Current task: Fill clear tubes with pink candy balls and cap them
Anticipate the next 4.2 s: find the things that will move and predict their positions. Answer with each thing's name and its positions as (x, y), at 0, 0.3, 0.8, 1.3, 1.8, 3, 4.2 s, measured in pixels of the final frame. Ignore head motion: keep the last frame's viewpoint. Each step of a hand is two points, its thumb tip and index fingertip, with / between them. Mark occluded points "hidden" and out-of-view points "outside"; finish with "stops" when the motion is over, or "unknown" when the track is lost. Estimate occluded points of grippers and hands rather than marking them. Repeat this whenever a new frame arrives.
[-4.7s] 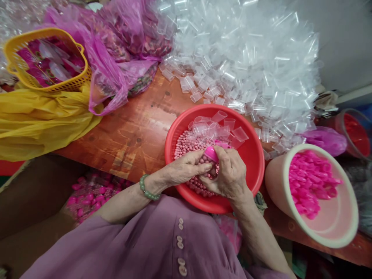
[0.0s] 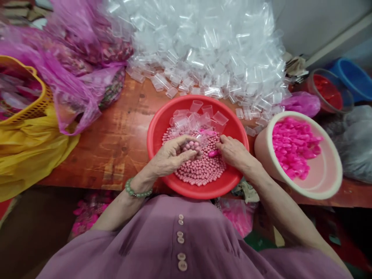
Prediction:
clear plastic tube: (192, 146) (191, 147) (189, 144) (186, 144) (180, 142) (186, 143) (186, 150)
pink plastic cap: (213, 153) (217, 136) (202, 146) (202, 146) (192, 146) (213, 143) (197, 138)
left hand: (201, 152)/(200, 145) (200, 157)/(200, 145) (207, 154)/(197, 143) (204, 152)/(193, 141) (200, 148)/(188, 141) (191, 144)/(194, 142) (194, 151)/(196, 155)
right hand: (219, 147)/(218, 149) (214, 143)/(215, 130) (207, 140)/(217, 125) (216, 137)/(216, 132) (195, 152)/(186, 141) (207, 145)/(204, 144) (193, 143)/(195, 138)

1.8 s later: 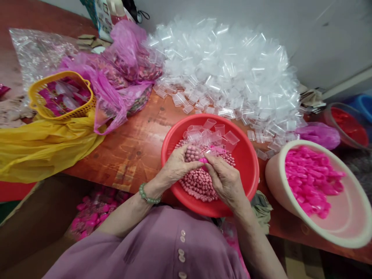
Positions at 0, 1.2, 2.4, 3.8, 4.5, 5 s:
clear plastic tube: (193, 155) (199, 156) (198, 163) (195, 166) (194, 163) (195, 161)
pink plastic cap: (203, 160) (223, 161) (209, 154) (198, 151) stops
left hand: (211, 163)/(199, 155) (204, 158)/(206, 157) (206, 165)/(207, 169) (197, 156)/(203, 163) (198, 154)/(203, 163) (199, 152)/(200, 163)
right hand: (206, 166)/(199, 155) (217, 162)/(214, 161) (205, 157)/(207, 153) (199, 149)/(200, 148) (201, 152)/(196, 145) (197, 156)/(194, 146)

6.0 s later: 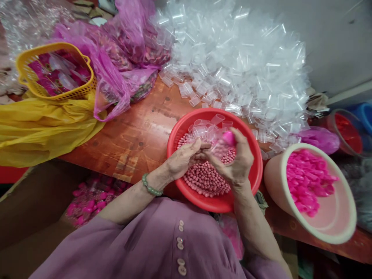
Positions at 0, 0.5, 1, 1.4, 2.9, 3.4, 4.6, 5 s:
clear plastic tube: (221, 147) (206, 156) (210, 164) (197, 169) hidden hidden hidden hidden
pink plastic cap: (229, 138) (211, 144) (212, 152) (201, 154) hidden hidden hidden hidden
clear plastic tube: hidden hidden hidden hidden (204, 169) (190, 166) (209, 160) (208, 159)
left hand: (204, 138)/(213, 148) (203, 133)/(215, 150) (211, 140)/(216, 155) (200, 142)/(208, 148) (58, 204)/(63, 205) (138, 173)/(140, 169) (218, 166)/(217, 162) (216, 166)/(218, 162)
right hand: (206, 152)/(227, 127) (198, 161)/(210, 136) (201, 167)/(211, 146) (201, 175)/(210, 142) (202, 169)/(202, 171) (189, 173)/(185, 163) (220, 169)/(219, 156) (219, 169)/(217, 154)

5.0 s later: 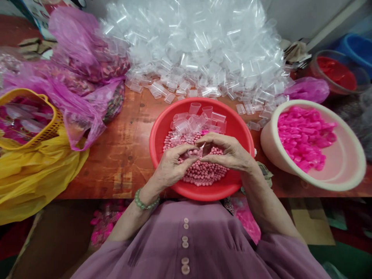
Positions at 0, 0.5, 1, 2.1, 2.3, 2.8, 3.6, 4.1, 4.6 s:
clear plastic tube: (191, 153) (187, 152) (186, 150) (176, 143) (179, 143) (179, 143) (173, 141) (177, 145) (176, 142)
pink plastic cap: (205, 133) (205, 133) (205, 133) (206, 132) (205, 132) (208, 133) (189, 142) (190, 140) (196, 136)
left hand: (199, 158)/(201, 153) (198, 158)/(199, 154) (194, 153)/(194, 148) (187, 144)/(185, 141) (188, 145)/(187, 141) (189, 145)/(187, 143) (186, 141)/(182, 139) (189, 146)/(191, 137) (183, 148)/(188, 133)
right hand: (201, 160)/(196, 146) (202, 160)/(197, 146) (210, 147)/(205, 143) (215, 131)/(211, 129) (211, 134)/(208, 134) (205, 134)/(205, 132) (189, 150)/(188, 152) (189, 143)/(187, 138) (194, 138)/(189, 127)

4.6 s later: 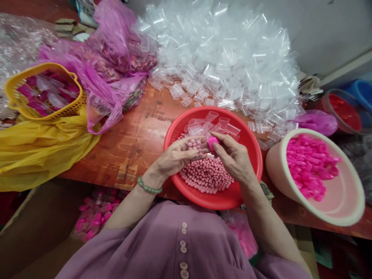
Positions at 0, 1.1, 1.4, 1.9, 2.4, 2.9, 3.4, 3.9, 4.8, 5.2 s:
clear plastic tube: (196, 145) (201, 152) (200, 155) (199, 157) (202, 153) (200, 151) (197, 149) (198, 150) (198, 152) (198, 156)
pink plastic cap: (213, 143) (218, 142) (207, 148) (205, 149) (208, 140) (200, 140) (201, 137) (200, 140) (202, 144) (200, 147)
left hand: (204, 152)/(208, 139) (209, 159)/(214, 147) (208, 159)/(215, 154) (208, 161)/(210, 163) (209, 160)/(215, 150) (211, 157)/(217, 145) (209, 151)/(211, 139) (206, 152)/(213, 140) (210, 152)/(211, 148) (212, 158)/(212, 152)
right hand: (212, 144)/(208, 133) (214, 143)/(212, 135) (208, 153)/(205, 149) (206, 154)/(205, 150) (207, 140)/(210, 136) (201, 138)/(203, 136) (202, 138)/(200, 134) (203, 143)/(200, 140) (196, 155)/(196, 141) (194, 162)/(195, 138)

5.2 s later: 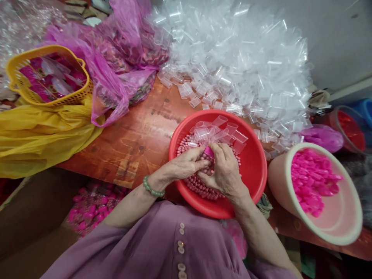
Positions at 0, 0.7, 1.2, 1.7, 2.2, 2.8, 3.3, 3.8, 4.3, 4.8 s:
clear plastic tube: (205, 161) (209, 162) (203, 161) (210, 168) (208, 171) (188, 168) hidden hidden hidden hidden
pink plastic cap: (209, 152) (213, 153) (205, 150) (218, 154) (212, 159) (190, 159) hidden hidden hidden hidden
left hand: (221, 166)/(220, 158) (221, 167)/(225, 149) (223, 164)/(223, 147) (223, 189)/(217, 141) (230, 181)/(220, 148) (204, 165)/(196, 146) (121, 193)/(104, 159) (212, 226)/(222, 160) (207, 199)/(216, 153) (195, 161)/(201, 172)
right hand: (199, 166)/(204, 142) (200, 168)/(210, 145) (198, 168)/(203, 142) (203, 173)/(215, 147) (207, 178)/(212, 152) (188, 180)/(190, 151) (199, 181)/(202, 162) (190, 178)/(197, 179) (204, 167)/(207, 175) (222, 158)/(223, 148)

